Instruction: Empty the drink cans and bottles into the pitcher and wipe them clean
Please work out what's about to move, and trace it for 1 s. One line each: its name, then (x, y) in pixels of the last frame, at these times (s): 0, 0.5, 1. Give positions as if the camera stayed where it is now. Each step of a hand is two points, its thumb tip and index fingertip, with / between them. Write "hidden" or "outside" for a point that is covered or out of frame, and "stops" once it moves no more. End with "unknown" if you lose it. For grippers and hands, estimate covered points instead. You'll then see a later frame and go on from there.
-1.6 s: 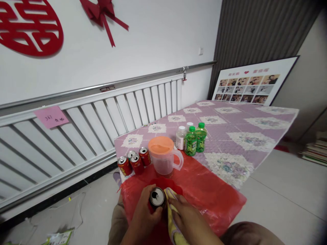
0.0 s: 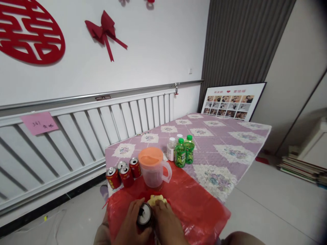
red drink can with dark rim: (145, 216) (134, 216) (176, 196)
left hand: (143, 228)/(146, 200) (131, 222)/(134, 198) (176, 204)/(173, 179)
right hand: (158, 214)/(150, 207) (156, 226)/(150, 205) (182, 216)/(176, 183)

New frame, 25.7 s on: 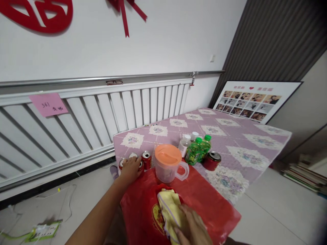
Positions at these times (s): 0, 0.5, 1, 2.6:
yellow cloth: (171, 212) (168, 207) (196, 210) (196, 212)
red drink can with silver top: hidden (139, 169) (150, 189) (163, 207)
left hand: (140, 170)/(141, 160) (138, 169)/(141, 158) (146, 194)/(150, 174) (162, 215)/(161, 191)
right hand: (179, 226)/(177, 207) (175, 221)/(167, 200) (202, 215)/(197, 198) (183, 163)/(179, 168)

